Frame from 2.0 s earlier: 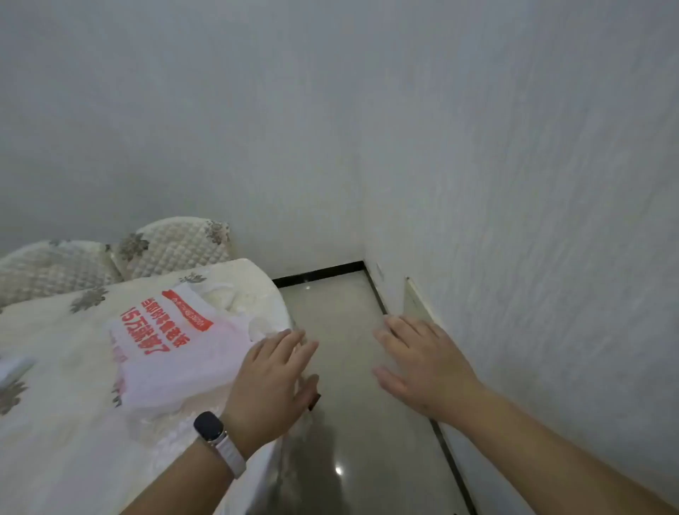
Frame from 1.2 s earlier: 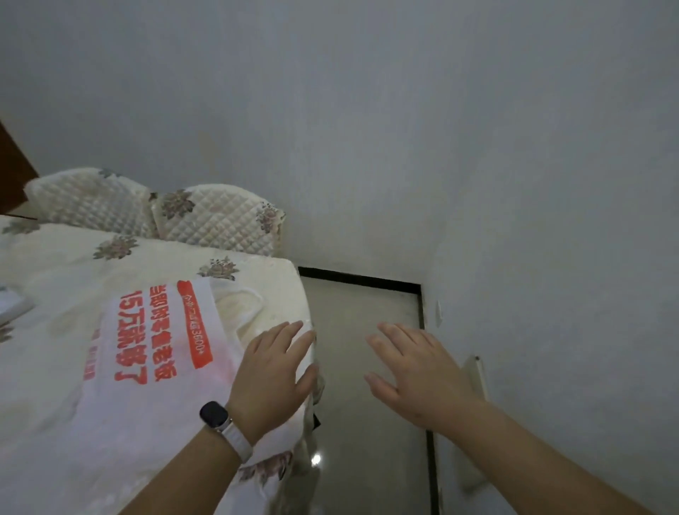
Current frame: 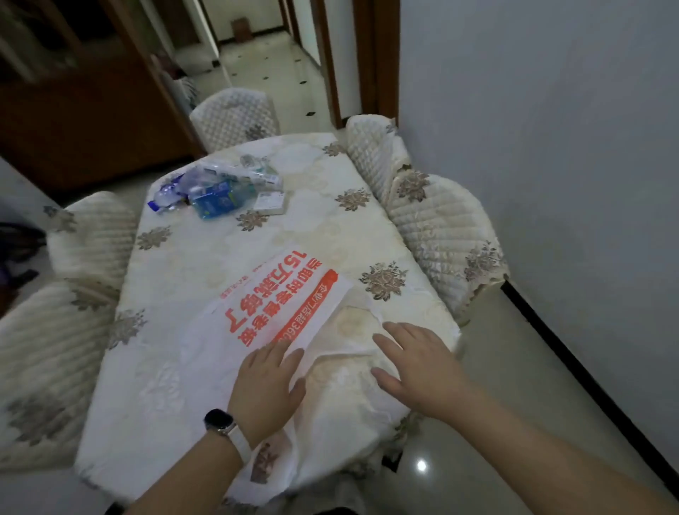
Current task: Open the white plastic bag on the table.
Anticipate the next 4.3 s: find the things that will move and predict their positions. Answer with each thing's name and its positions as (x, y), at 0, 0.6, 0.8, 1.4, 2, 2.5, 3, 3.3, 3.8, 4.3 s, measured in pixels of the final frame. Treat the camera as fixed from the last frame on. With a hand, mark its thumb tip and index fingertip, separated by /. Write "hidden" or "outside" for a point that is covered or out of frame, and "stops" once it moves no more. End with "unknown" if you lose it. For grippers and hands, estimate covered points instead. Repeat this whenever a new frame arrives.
white plastic bag with red print: (265, 334) (265, 334) (274, 330) (270, 324) (264, 350) (246, 352) (271, 370) (288, 380) (290, 383) (311, 361)
left hand: (301, 381)/(296, 362) (286, 402)/(266, 377) (270, 389)/(266, 381) (251, 349)/(247, 349) (196, 308)/(198, 301) (206, 316)/(195, 337) (237, 342)/(235, 322) (292, 326)/(279, 278) (295, 295)/(287, 305) (275, 309)/(276, 312)
right hand: (377, 369)/(381, 342) (314, 351)/(313, 326) (311, 350)/(304, 325) (300, 324)/(303, 328) (284, 308)/(278, 290) (289, 272)/(285, 267) (317, 287)/(318, 284) (310, 296)/(301, 287) (309, 367)/(320, 352) (385, 317)/(382, 320)

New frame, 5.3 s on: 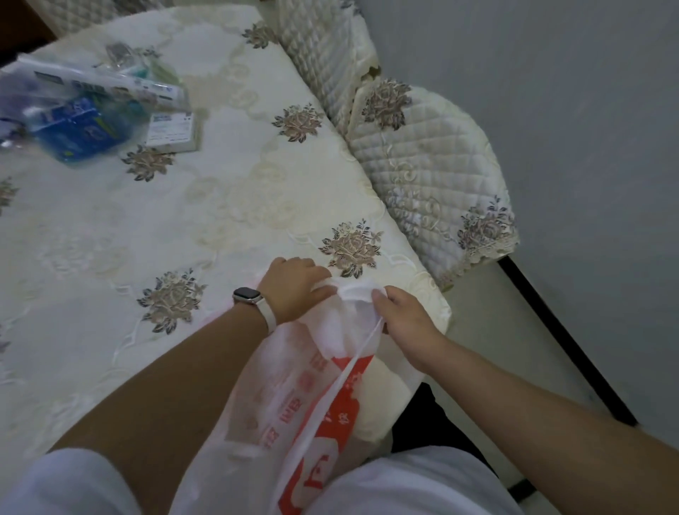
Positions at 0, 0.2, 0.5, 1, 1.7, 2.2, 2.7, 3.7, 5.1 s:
white plastic bag with red print: (297, 398) (300, 392) (304, 395) (303, 394) (290, 404) (283, 394) (263, 414) (298, 487) outside
left hand: (338, 284)/(328, 276) (335, 270)/(312, 289) (321, 244)/(318, 257) (334, 290)/(327, 288) (304, 325)/(310, 295) (299, 307)/(302, 281) (298, 448)/(301, 394) outside (292, 501)/outside
right hand: (369, 290)/(379, 310) (382, 272)/(379, 301) (386, 278)/(402, 306) (384, 281)/(392, 305) (363, 327)/(352, 294) (354, 311)/(358, 278) (342, 449)/(322, 417) (364, 405)/(336, 377) outside/(367, 483)

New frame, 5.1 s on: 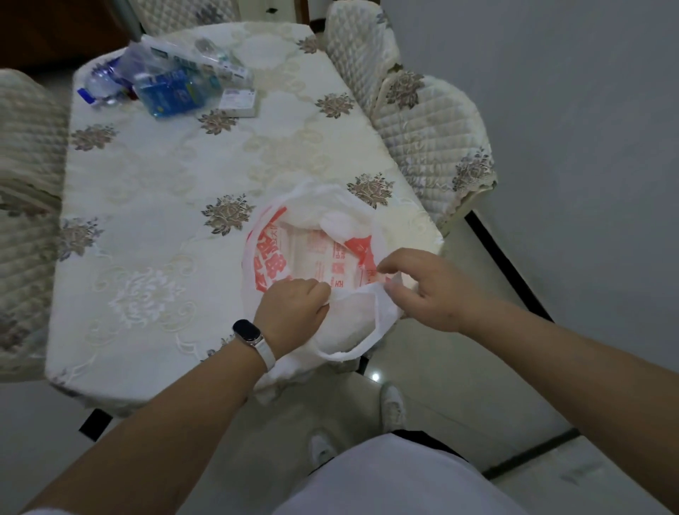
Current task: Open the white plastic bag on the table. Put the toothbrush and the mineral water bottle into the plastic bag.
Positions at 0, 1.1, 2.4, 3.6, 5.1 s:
white plastic bag with red print: (318, 271) (298, 276) (284, 247) stops
left hand: (320, 298)/(310, 309) (296, 347)/(290, 313) (571, 198)/(567, 173) (484, 54)/(477, 41) outside
right hand: (383, 281)/(374, 268) (344, 333)/(346, 308) (623, 198)/(618, 182) (512, 50)/(507, 38) outside

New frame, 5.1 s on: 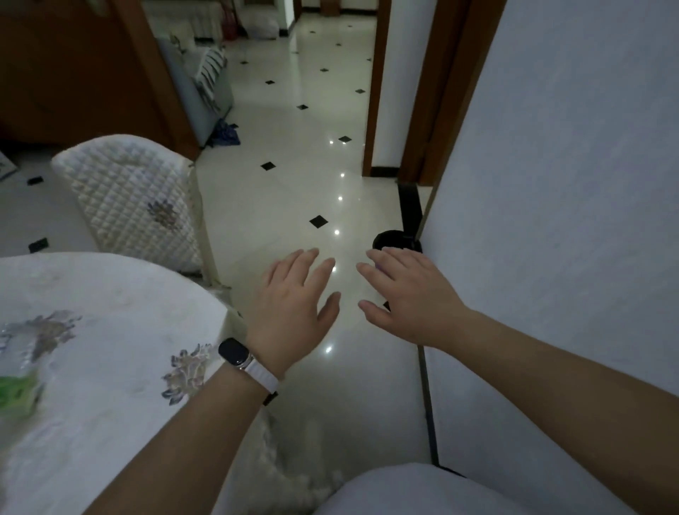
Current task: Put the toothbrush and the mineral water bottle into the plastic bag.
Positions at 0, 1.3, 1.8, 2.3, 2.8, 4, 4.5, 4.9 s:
clear water bottle with red and white label: outside outside outside outside outside (1, 344) outside outside
left hand: (333, 293)/(324, 263) (236, 173)/(221, 164) (113, 207)/(89, 201) (57, 305)/(23, 320) outside outside outside outside
right hand: (364, 299)/(366, 264) (262, 162)/(250, 151) (147, 179)/(131, 174) (66, 254)/(41, 260) (9, 318)/outside (33, 323)/(8, 329) (16, 291)/(5, 297) (17, 301)/outside

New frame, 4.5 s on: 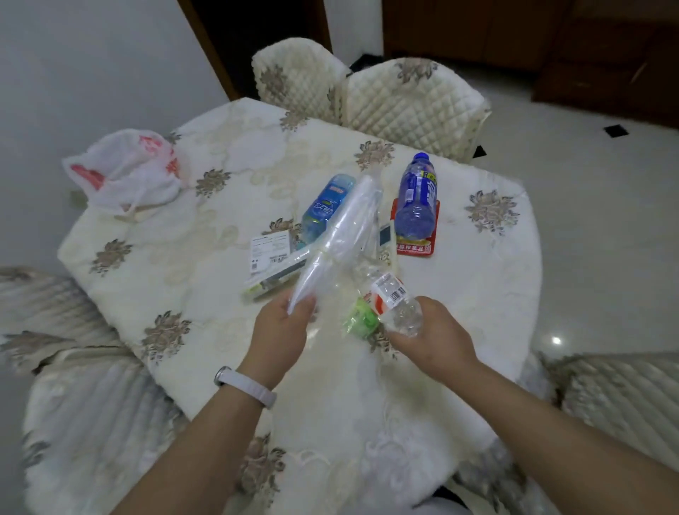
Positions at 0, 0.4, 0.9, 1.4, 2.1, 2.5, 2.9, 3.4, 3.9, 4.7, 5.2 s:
toothbrush in clear plastic wrapper: (334, 244) (211, 262) outside outside outside outside outside outside outside (65, 117) (95, 124)
clear water bottle with red and white label: (388, 296) (304, 307) outside outside outside outside outside outside (21, 116) (35, 165) (107, 163)
left hand: (309, 292)/(316, 299) (190, 348)/(201, 345) outside outside outside outside outside outside outside (60, 116)/(66, 119) (96, 114)/(98, 118)
right hand: (384, 332)/(401, 313) (304, 362)/(321, 334) outside outside outside outside outside outside outside/(11, 120) (18, 153)/(14, 157) (84, 149)/(88, 158)

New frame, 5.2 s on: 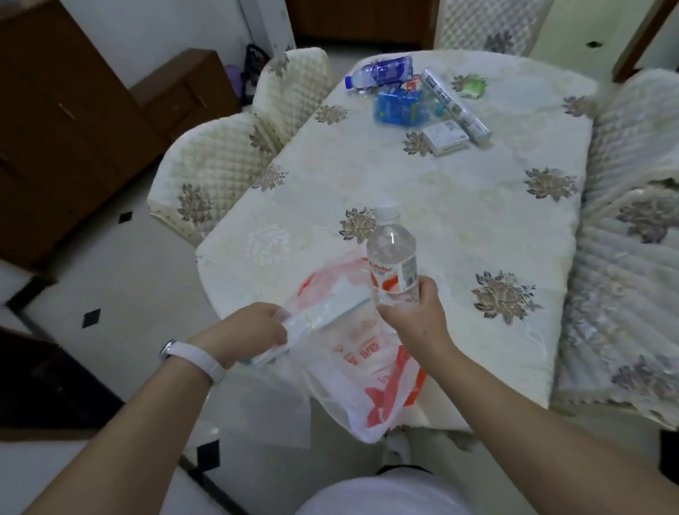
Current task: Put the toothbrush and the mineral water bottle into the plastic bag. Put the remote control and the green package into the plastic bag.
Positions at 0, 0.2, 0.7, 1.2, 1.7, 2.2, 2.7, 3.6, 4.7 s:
white plastic bag with red print: (355, 345) (355, 345) (355, 345) (355, 345) (355, 345) (355, 345) (365, 312) (349, 324) hidden
toothbrush in clear plastic wrapper: (316, 319) (323, 308) (323, 307) (344, 280) (369, 277) (364, 286) (362, 291) (362, 291) hidden
clear water bottle with red and white label: (394, 274) (395, 283) (400, 308) (391, 318) (393, 312) (397, 305) (389, 320) (389, 320) hidden
left hand: (281, 338)/(295, 328) (295, 326)/(307, 315) (290, 318)/(299, 317) (325, 287)/(333, 284) (345, 292)/(348, 290) (331, 315)/(331, 309) (302, 342)/(301, 334) (308, 357)/(320, 348) outside
right hand: (381, 306)/(403, 280) (378, 310)/(399, 286) (371, 323)/(400, 303) (360, 333)/(386, 307) (359, 330)/(364, 329) (359, 323)/(377, 312) (322, 362)/(336, 363) (341, 397)/(355, 407) outside

